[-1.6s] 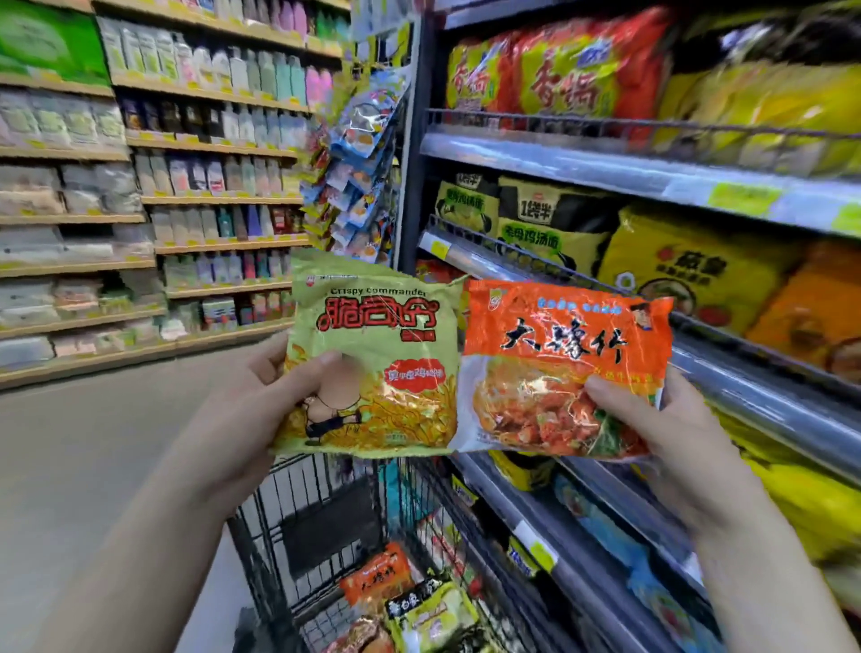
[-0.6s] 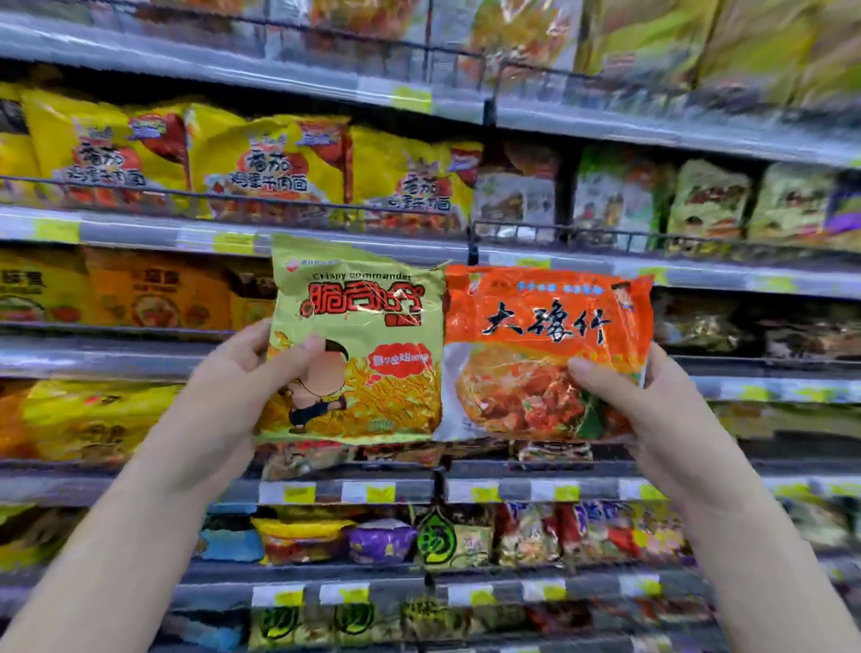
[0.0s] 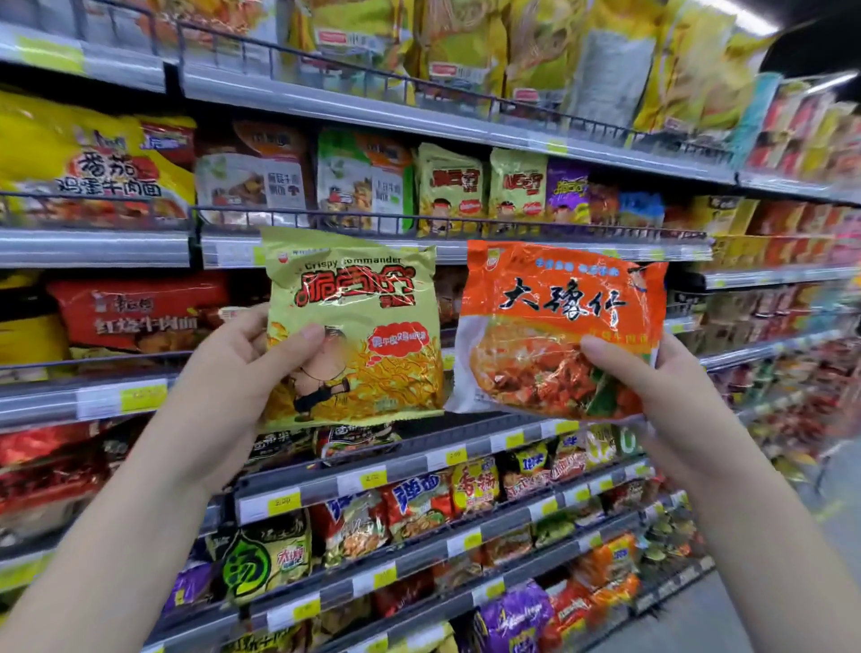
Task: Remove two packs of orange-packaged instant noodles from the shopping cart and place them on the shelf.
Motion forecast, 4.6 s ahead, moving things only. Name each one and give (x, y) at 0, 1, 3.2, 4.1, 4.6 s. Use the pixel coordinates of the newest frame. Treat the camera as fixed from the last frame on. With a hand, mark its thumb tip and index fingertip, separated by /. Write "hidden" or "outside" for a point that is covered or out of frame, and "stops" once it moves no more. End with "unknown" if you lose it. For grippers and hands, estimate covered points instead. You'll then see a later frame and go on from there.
green Crispy Commander noodle pack: (352, 333) (455, 240) hidden (446, 192) (446, 192)
orange instant noodle pack: (557, 331) (566, 235) hidden (571, 241) (662, 242)
left hand: (321, 333)/(326, 310) (459, 233)/(450, 222) unknown
right hand: (588, 349)/(585, 315) (583, 240)/(578, 225) unknown

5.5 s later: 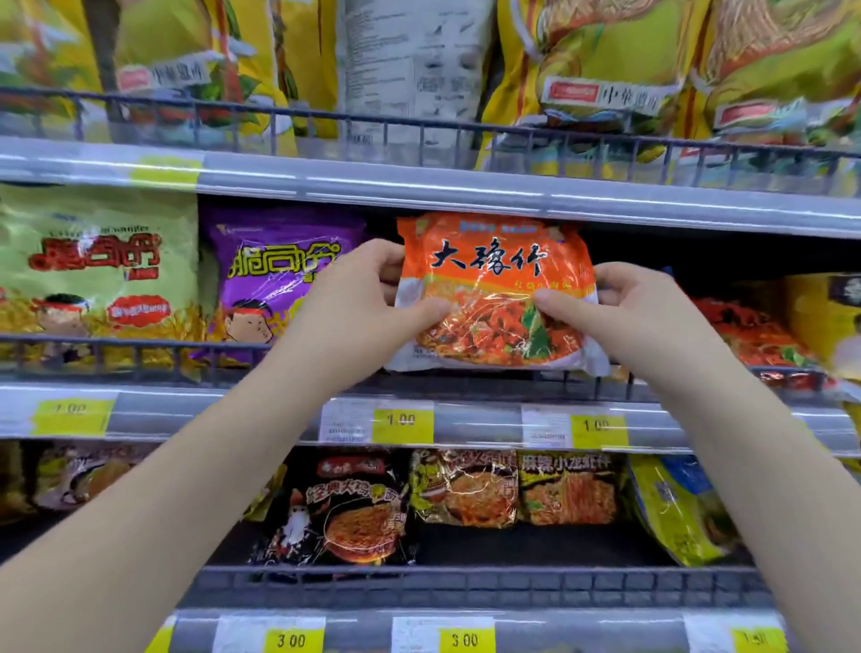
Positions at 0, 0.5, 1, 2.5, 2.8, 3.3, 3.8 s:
orange instant noodle pack: (495, 294) (475, 293) (467, 310) (469, 315) (472, 314) (459, 309) (459, 309)
left hand: (454, 305)/(428, 271) (446, 311)/(409, 263) (438, 330)/(400, 284) (449, 308)/(430, 287) (448, 302)/(435, 276) (449, 310)/(437, 289) outside
right hand: (537, 293)/(549, 297) (507, 294)/(529, 292) (501, 328)/(524, 313) (543, 306)/(557, 285) (543, 299)/(555, 279) (507, 318)/(522, 296) (63, 435)/(109, 364)

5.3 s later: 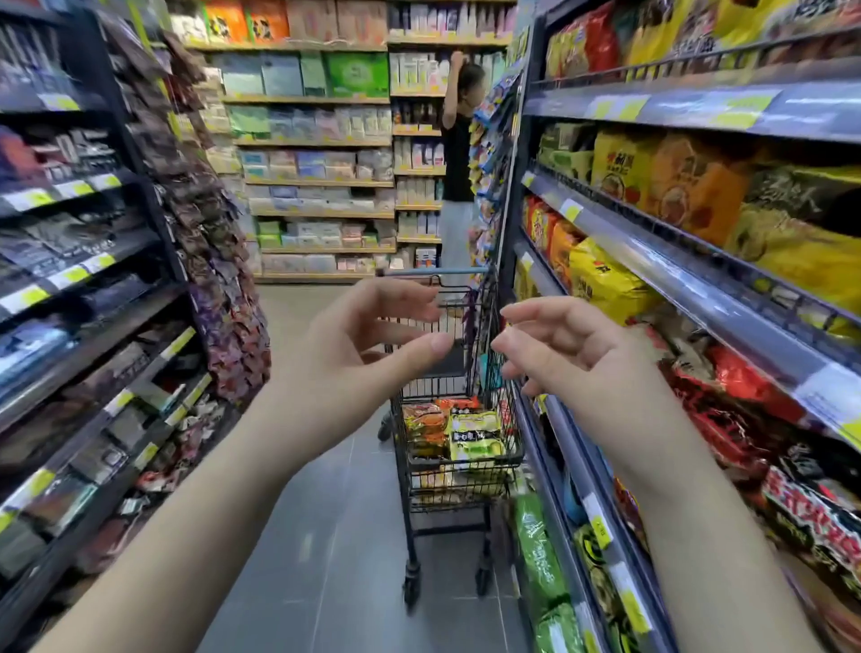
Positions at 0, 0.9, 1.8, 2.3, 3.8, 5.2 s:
orange instant noodle pack: (457, 407) (457, 407) (457, 407) (457, 407) (444, 373) hidden
orange instant noodle pack: hidden hidden hidden hidden (463, 362) (462, 407)
left hand: (449, 338)/(435, 297) (393, 265)/(390, 261) (435, 320)/(431, 318) (442, 384)/(434, 384) (440, 366)/(435, 370) unknown
right hand: (509, 341)/(504, 315) (422, 273)/(422, 268) (456, 317)/(458, 318) (467, 352)/(469, 353) (471, 355)/(474, 356) (450, 407)/(479, 406)

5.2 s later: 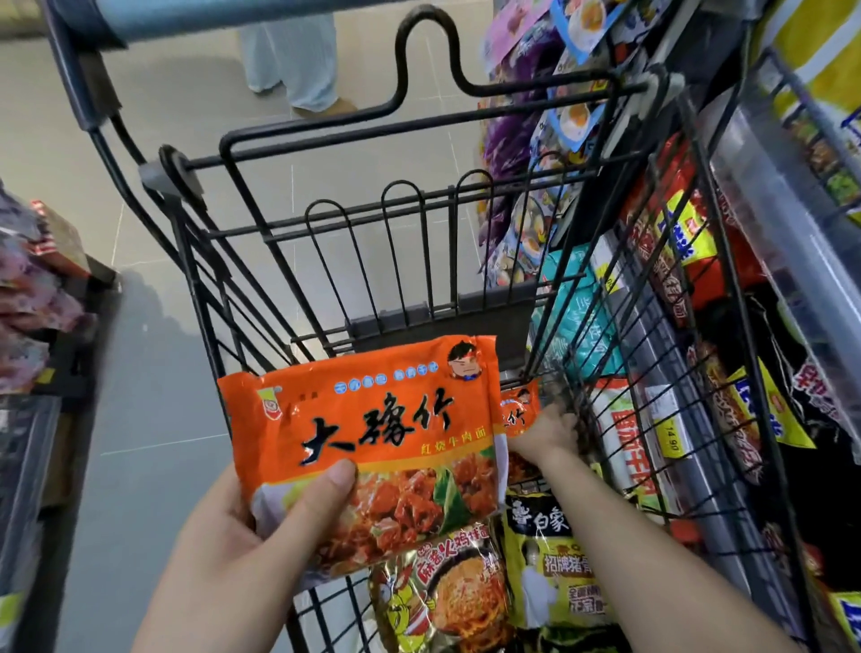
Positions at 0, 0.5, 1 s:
orange instant noodle pack: (517, 425) (514, 424) (549, 404)
right hand: (491, 437)/(555, 409) (493, 437)/(526, 426) (541, 409)/(562, 386)

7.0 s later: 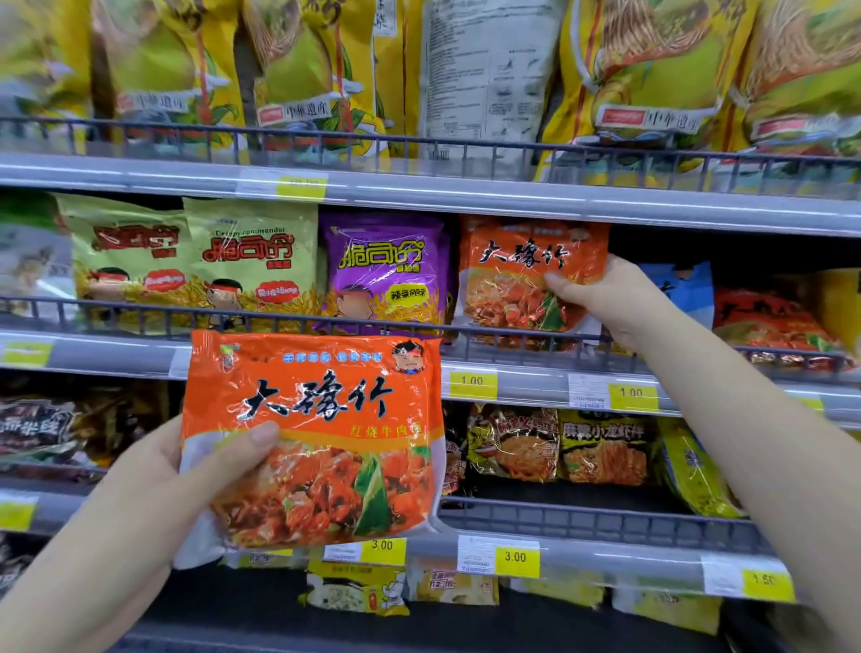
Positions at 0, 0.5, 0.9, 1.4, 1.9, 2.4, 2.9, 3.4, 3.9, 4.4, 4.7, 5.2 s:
orange instant noodle pack: hidden hidden hidden (514, 307) (542, 291) (547, 277) (549, 283) (542, 293) (543, 296) (566, 301) (566, 301) hidden
right hand: (540, 276)/(558, 264) (538, 303)/(563, 283) (553, 294)/(599, 279) (577, 289)/(578, 284) (580, 290)/(574, 288) (577, 266)/(589, 257) (571, 292)/(587, 281) (567, 310)/(578, 294) (573, 314)/(584, 301) (606, 298)/(613, 286) (477, 335)/(482, 313) (31, 487)/(56, 438)

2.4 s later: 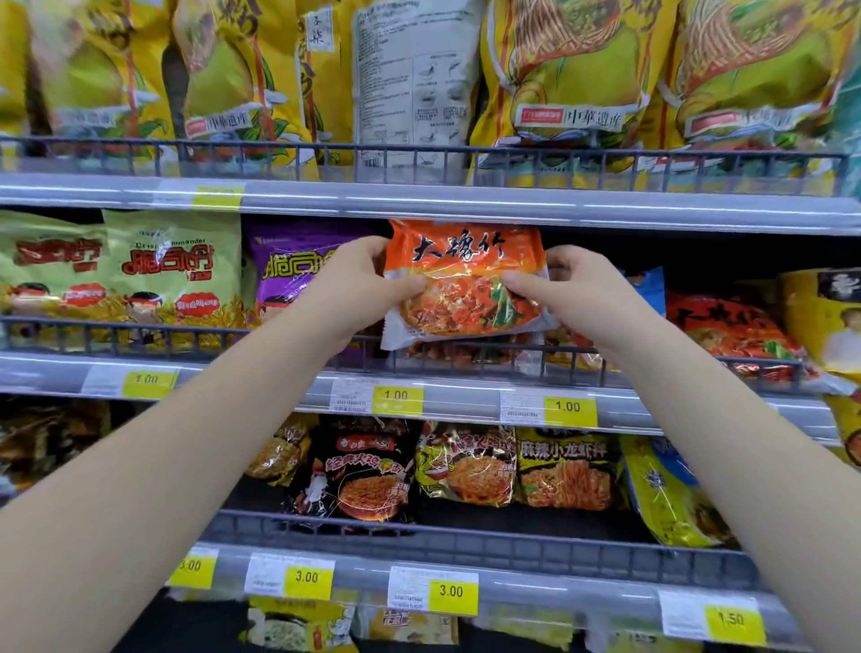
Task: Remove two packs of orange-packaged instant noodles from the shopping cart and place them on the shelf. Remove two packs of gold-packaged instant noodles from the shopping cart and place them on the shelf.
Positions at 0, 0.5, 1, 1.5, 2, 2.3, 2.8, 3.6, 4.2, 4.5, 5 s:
orange instant noodle pack: (465, 283) (470, 289) (467, 300) (466, 303) (472, 306) (472, 306) hidden hidden hidden hidden hidden
left hand: (426, 281)/(416, 265) (432, 294)/(420, 268) (435, 318)/(406, 275) (427, 329)/(403, 289) (416, 316)/(390, 278) (338, 356)/(321, 317) outside unknown
right hand: (503, 271)/(521, 263) (501, 299)/(523, 288) (498, 319)/(514, 302) (505, 322)/(522, 309) (527, 304)/(536, 291) (381, 344)/(391, 321) outside unknown

